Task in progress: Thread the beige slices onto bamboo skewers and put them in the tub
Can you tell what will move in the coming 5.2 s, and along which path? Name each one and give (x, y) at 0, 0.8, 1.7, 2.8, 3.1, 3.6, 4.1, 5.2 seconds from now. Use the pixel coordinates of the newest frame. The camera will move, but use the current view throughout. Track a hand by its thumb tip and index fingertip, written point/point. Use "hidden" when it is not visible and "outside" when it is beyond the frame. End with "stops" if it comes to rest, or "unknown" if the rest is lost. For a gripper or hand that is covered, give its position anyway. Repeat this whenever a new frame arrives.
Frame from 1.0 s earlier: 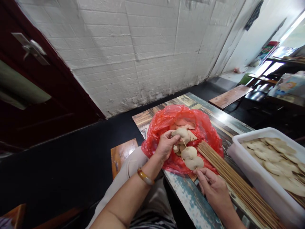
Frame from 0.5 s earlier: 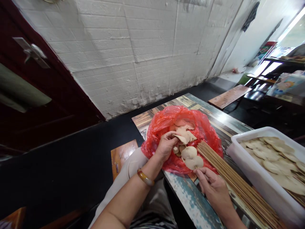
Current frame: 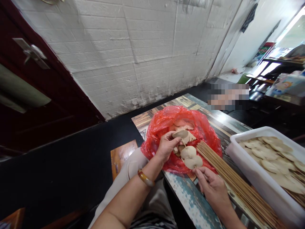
beige oval slice: (181, 134) (182, 138) (182, 137) (183, 139) (184, 140) (186, 140) (184, 141) (188, 142)
left hand: (182, 138)/(181, 136) (182, 136)/(181, 136) (180, 135)/(178, 136) (181, 137)/(179, 137) (181, 138)/(180, 138) (184, 139)/(182, 140) (187, 142)/(187, 139) (187, 144)/(187, 144)

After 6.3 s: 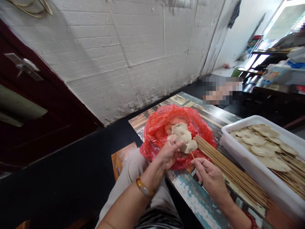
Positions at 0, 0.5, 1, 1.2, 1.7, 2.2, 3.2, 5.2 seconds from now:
left hand: (183, 141)/(185, 139) (193, 145)/(192, 141) (186, 139)/(186, 137) (185, 136)/(183, 133) (188, 140)/(187, 135) (176, 127)/(176, 126) (183, 129)/(184, 131) (164, 133)/(166, 133)
right hand: (194, 163)/(190, 165) (195, 163)/(192, 166) (196, 163)/(193, 166) (194, 164)/(193, 169) (194, 164)/(193, 170) (193, 165)/(192, 169) (196, 161)/(194, 165) unknown

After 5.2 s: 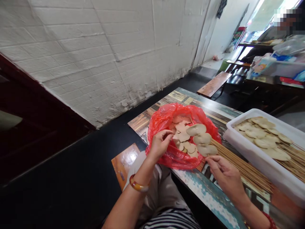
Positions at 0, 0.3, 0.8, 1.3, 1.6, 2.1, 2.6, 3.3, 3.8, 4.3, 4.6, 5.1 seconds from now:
bamboo skewer with beige slices: hidden (206, 151) (208, 152) (209, 153) (203, 156) (200, 157) stops
beige oval slice: hidden (196, 132) (198, 132) (198, 133) (191, 137) (188, 140) stops
small beige slice: hidden hidden (181, 137) (188, 131) (180, 128) (178, 128) (179, 127) (180, 128) (180, 128) stops
left hand: (172, 136)/(175, 134) (177, 140)/(181, 140) (178, 137)/(179, 138) (189, 133)/(186, 129) (180, 130)/(179, 129) (177, 128)/(177, 127) (178, 128)/(178, 127) (180, 129)/(180, 129) (179, 129)/(179, 128) (180, 131)/(180, 129) (178, 130)/(180, 132) (177, 131)/(179, 133)

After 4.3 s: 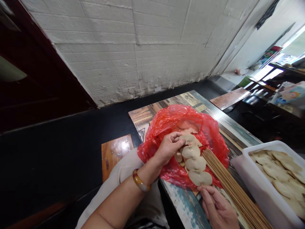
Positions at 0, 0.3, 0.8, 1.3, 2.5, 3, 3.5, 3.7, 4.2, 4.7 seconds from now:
bamboo skewer with beige slices: (199, 176) (199, 177) (198, 176) (199, 177) (198, 177) (198, 177) (198, 176) (199, 176) (196, 175) (194, 172)
left hand: (188, 141)/(187, 138) (185, 139)/(186, 141) (183, 140)/(184, 143) (184, 139)/(183, 141) (185, 141)/(183, 144) (186, 141)/(185, 145) (187, 143)/(186, 147) (187, 143)/(186, 147) (187, 144)/(187, 146) (184, 140)/(183, 144)

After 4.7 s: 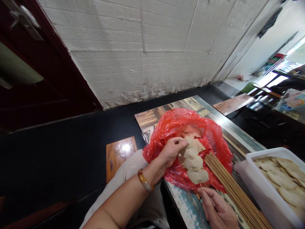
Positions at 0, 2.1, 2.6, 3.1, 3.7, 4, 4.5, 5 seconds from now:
bamboo skewer with beige slices: (197, 175) outside outside outside stops
left hand: (188, 142)/(187, 146) (199, 165)/(203, 161) (196, 161)/(201, 159) (193, 156)/(197, 154) (198, 162)/(199, 159) (201, 165)/(201, 163) (215, 177)/(212, 171) (221, 203)/(222, 199)
right hand: (200, 194)/(197, 193) outside outside outside (228, 180)/(225, 172) (235, 184)/(228, 179) (235, 191)/(228, 181) (237, 190)/(232, 182)

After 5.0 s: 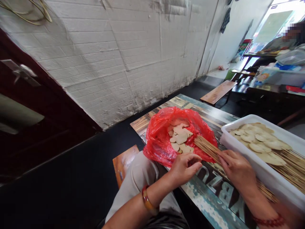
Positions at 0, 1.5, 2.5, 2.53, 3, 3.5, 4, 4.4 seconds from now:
bamboo skewer: (210, 165) (198, 158) stops
beige round slice: hidden (182, 134) (186, 141) (186, 141) (185, 140) (186, 141) (187, 142) (188, 142)
left hand: (202, 165)/(204, 164) (183, 137)/(180, 138) (188, 143)/(187, 139) (188, 143)/(187, 139) (187, 144)/(186, 138) (186, 145)/(186, 138) (185, 146)/(188, 139) (187, 147)/(190, 139)
right hand: (220, 157)/(217, 153) (199, 160)/(196, 161) (198, 163)/(194, 161) stops

